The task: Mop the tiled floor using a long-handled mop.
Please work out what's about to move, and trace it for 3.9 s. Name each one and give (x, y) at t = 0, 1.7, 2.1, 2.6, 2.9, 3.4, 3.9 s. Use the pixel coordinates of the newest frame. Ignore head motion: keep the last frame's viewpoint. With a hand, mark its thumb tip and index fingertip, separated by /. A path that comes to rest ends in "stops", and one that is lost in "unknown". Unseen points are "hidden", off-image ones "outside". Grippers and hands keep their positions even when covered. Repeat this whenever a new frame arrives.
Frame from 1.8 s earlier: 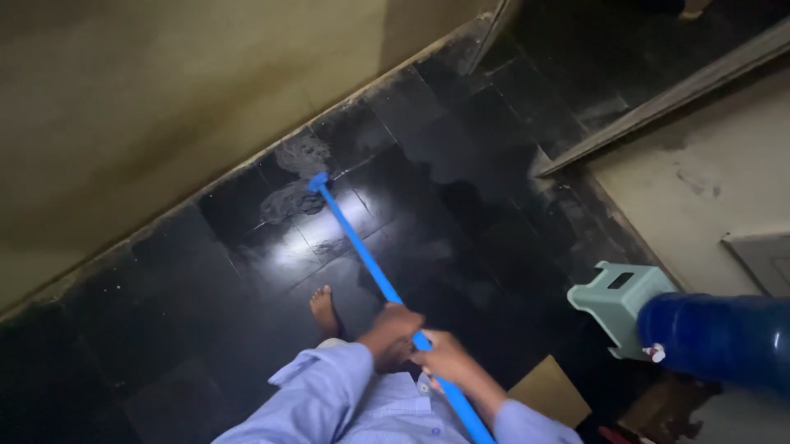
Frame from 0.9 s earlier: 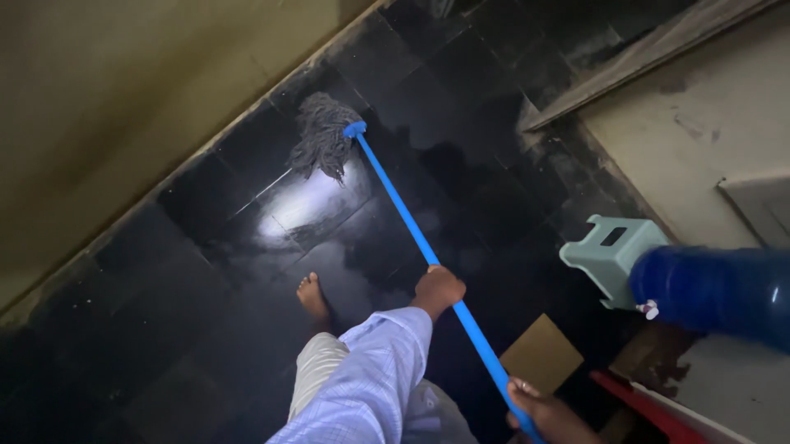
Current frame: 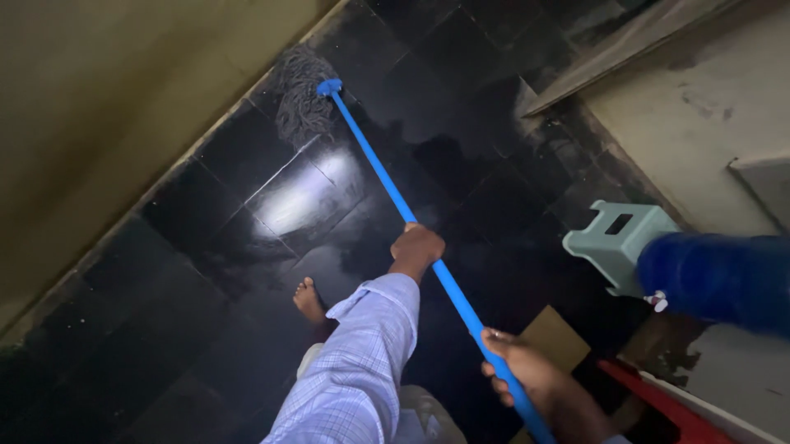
blue-handled string mop: (394, 195) (467, 293) (403, 290) (509, 376) (464, 368) (378, 373) (403, 415)
left hand: (434, 241)/(407, 231) (508, 408)/(498, 399) (457, 393)/(444, 375) outside outside/(475, 397) outside/(400, 414) outside
right hand: (488, 335)/(482, 337) outside (437, 401)/(460, 354) outside outside outside outside

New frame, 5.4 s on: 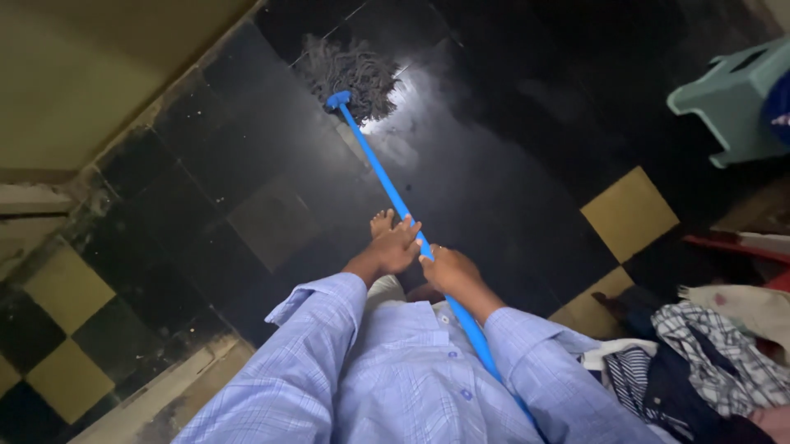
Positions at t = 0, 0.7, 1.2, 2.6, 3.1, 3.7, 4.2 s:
blue-handled string mop: (384, 180) (364, 142) (393, 164) (431, 237) (419, 215) (497, 205) (413, 186)
left hand: (417, 246)/(415, 225) (397, 193)/(393, 175) (431, 228)/(427, 205) (456, 310)/(460, 300) (443, 296)/(440, 289) (498, 288)/(497, 286) (446, 269)/(444, 260)
right hand: (423, 257)/(432, 260) (397, 200)/(406, 211) (436, 240)/(445, 235) (464, 332)/(470, 327) (457, 313)/(468, 302) (512, 311)/(513, 317) (461, 291)/(466, 278)

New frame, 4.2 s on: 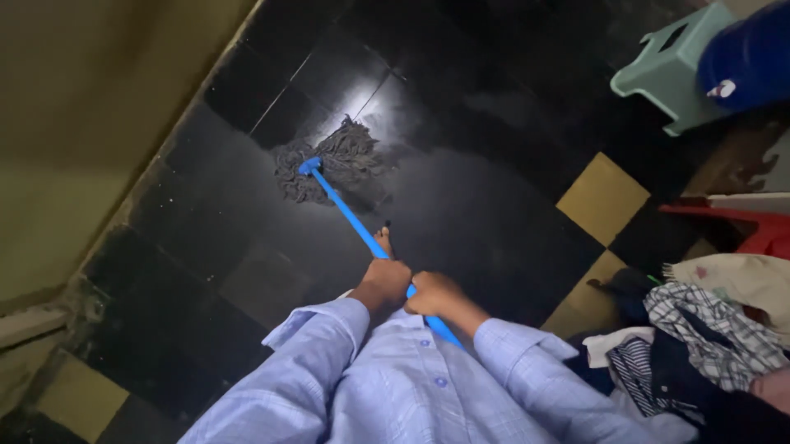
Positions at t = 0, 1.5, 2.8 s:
blue-handled string mop: (353, 221) (339, 223) (396, 206)
left hand: (402, 291)/(400, 283) (390, 293)/(398, 281) (433, 286)/(440, 259)
right hand: (413, 310)/(419, 297) (391, 306)/(395, 257) (433, 282)/(430, 268)

